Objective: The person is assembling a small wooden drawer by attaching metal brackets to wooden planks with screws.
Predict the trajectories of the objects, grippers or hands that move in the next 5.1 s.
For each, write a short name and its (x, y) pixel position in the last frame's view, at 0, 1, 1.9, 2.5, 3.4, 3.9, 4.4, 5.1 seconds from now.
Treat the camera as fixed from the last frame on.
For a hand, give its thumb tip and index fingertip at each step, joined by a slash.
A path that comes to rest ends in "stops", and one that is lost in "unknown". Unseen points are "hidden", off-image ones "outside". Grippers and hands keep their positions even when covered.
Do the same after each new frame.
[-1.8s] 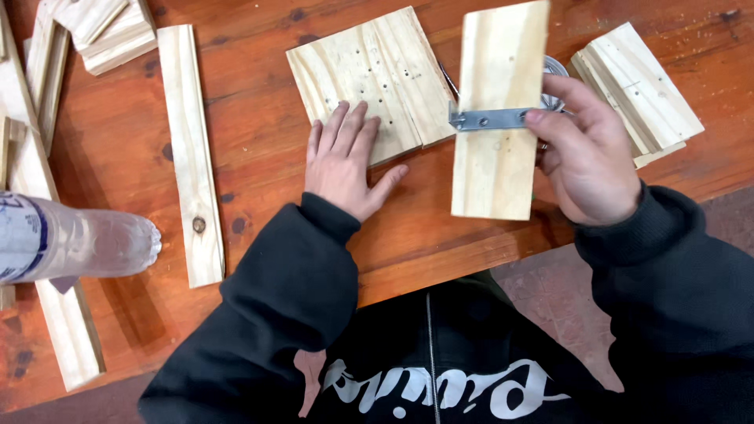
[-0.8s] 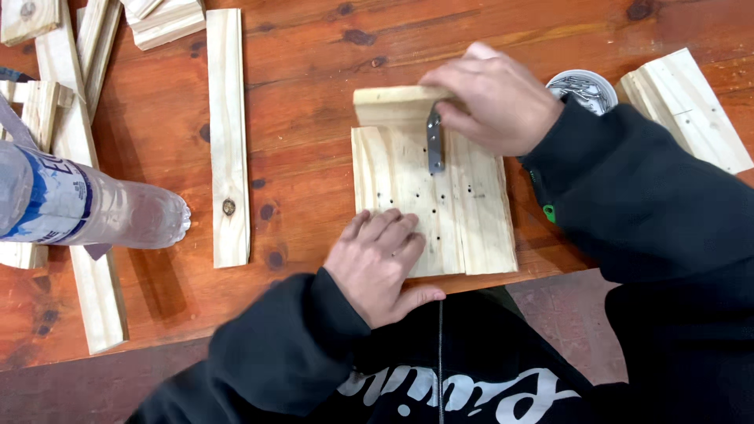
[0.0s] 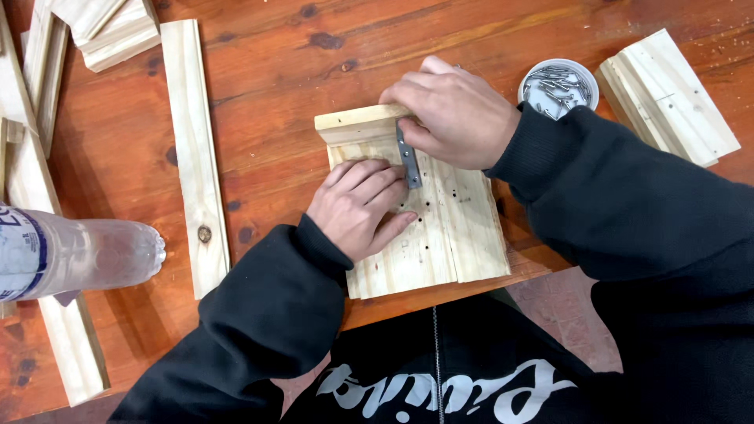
wooden plank with metal L-bracket: (395, 121) (390, 122) (380, 110) stops
square wooden board with holes: (419, 212) (420, 210) (415, 197) stops
green and black screwdriver: (484, 118) (484, 118) (484, 118) (484, 118) (484, 118) (484, 118) (484, 118) (534, 128)
left hand: (417, 213)/(405, 187) (420, 220)/(408, 177) (424, 205)/(406, 170) (417, 201)/(397, 168) (416, 196)/(399, 168) (415, 197)/(400, 168) (416, 200)/(399, 171) (415, 208)/(402, 175)
right hand: (401, 119)/(387, 105) (402, 122)/(378, 99) (545, 105)/(539, 107) (417, 163)/(413, 166) (405, 161)/(412, 165) (404, 170)/(413, 166) (405, 166)/(415, 160) (569, 146)/(587, 127)

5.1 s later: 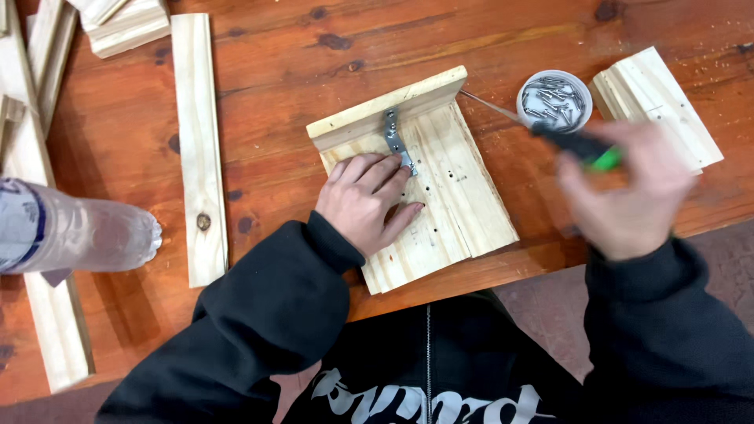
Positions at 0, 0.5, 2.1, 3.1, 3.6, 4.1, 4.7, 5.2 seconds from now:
green and black screwdriver: (538, 128) (570, 47) (430, 60) (428, 75) (452, 55) (442, 77) (446, 64) (435, 78)
right hand: (570, 149)/(588, 130) (668, 5)/(576, 4) (449, 62)/outside (432, 83)/outside (431, 82)/outside (454, 84)/(488, 4) (430, 92)/(497, 0) (455, 86)/(472, 24)

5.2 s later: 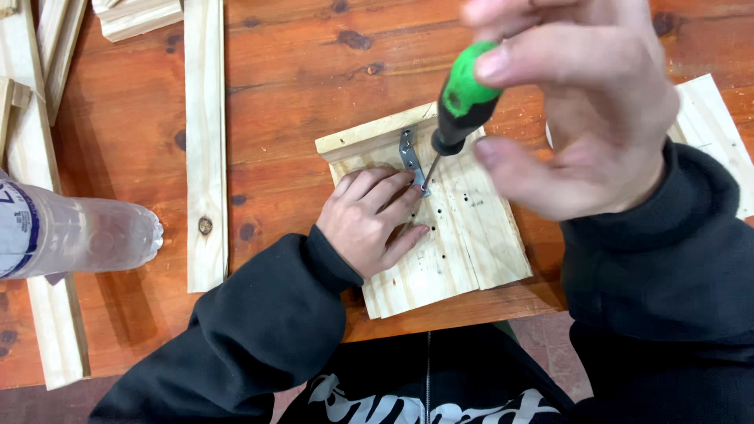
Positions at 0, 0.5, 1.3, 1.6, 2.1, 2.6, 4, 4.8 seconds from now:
green and black screwdriver: (448, 141) (447, 146) (448, 141) (450, 139) (439, 146) (450, 143) (452, 138) (486, 111)
left hand: (428, 226)/(420, 191) (428, 225)/(420, 190) (427, 225)/(419, 190) (428, 225)/(420, 190) (426, 224)/(418, 189) (426, 225)/(418, 190) (427, 226)/(420, 190) (435, 322)/(429, 193)
right hand: (472, 136)/(499, 72) (478, 120)/(485, 76) (460, 133)/(496, 53) (454, 133)/(505, 44) (455, 141)/(484, 71) (457, 136)/(504, 77) (462, 136)/(497, 54) (504, 116)/outside

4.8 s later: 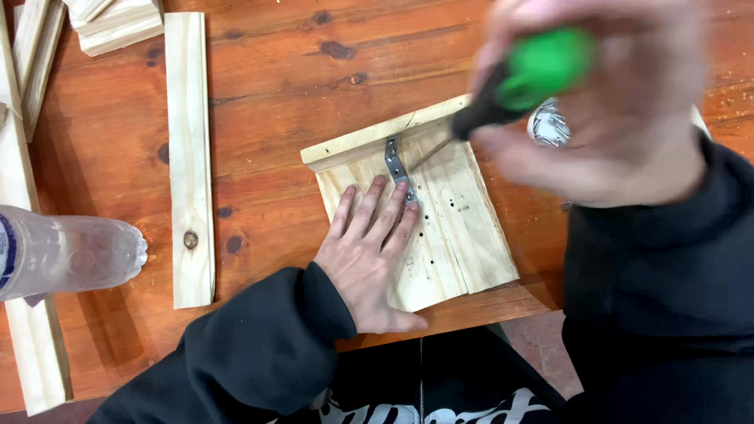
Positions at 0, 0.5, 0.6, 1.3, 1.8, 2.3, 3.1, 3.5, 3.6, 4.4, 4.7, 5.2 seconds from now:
green and black screwdriver: (467, 124) (603, 155) (595, 182) (517, 220) stops
left hand: (428, 329)/(418, 201) (422, 313)/(422, 198) (423, 315)/(425, 203) (468, 240)/(467, 225) (452, 230)/(443, 225) (400, 197)/(389, 191) (419, 220)/(388, 167) (417, 219)/(388, 162) stops
right hand: (486, 127)/outside (606, 184)/(708, 180) (588, 220)/(647, 235) (545, 206)/(563, 198) (559, 138)/(554, 140) (549, 140)/(557, 133) (431, 157)/(430, 163) (404, 159)/(404, 165) (405, 157)/(402, 165) (407, 157)/(412, 160) (420, 167)/(433, 163) (513, 257)/(536, 218)

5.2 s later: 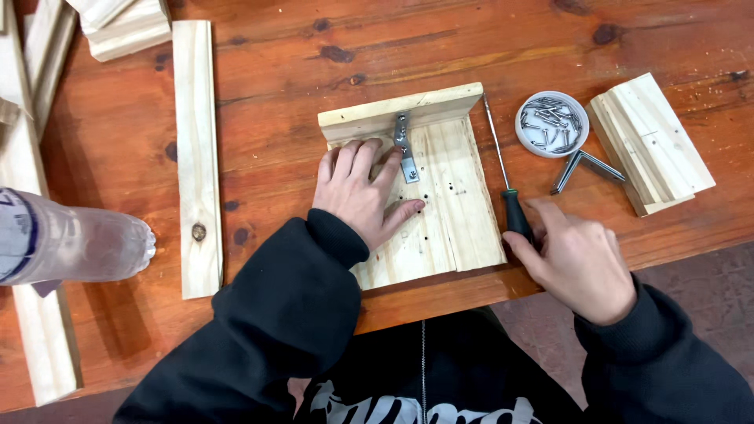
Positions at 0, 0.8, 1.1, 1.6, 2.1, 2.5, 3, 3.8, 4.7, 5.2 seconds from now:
green and black screwdriver: (510, 193) (475, 71) (435, 53) (439, 59) (425, 70) (419, 85) (408, 81) (427, 71) hidden hidden
right hand: (511, 238)/(530, 201) (527, 14)/outside outside (462, 10)/outside (442, 41)/outside (438, 63)/outside (410, 66)/outside (414, 52)/outside unknown

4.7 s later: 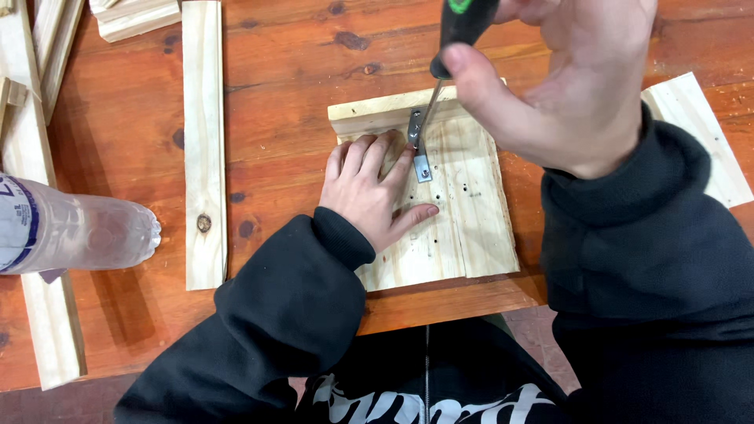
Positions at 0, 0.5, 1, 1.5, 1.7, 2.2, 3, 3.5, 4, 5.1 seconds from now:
green and black screwdriver: hidden hidden (439, 81) (431, 89) (431, 82) (439, 71) (434, 74) (438, 62) (449, 72) (448, 72)

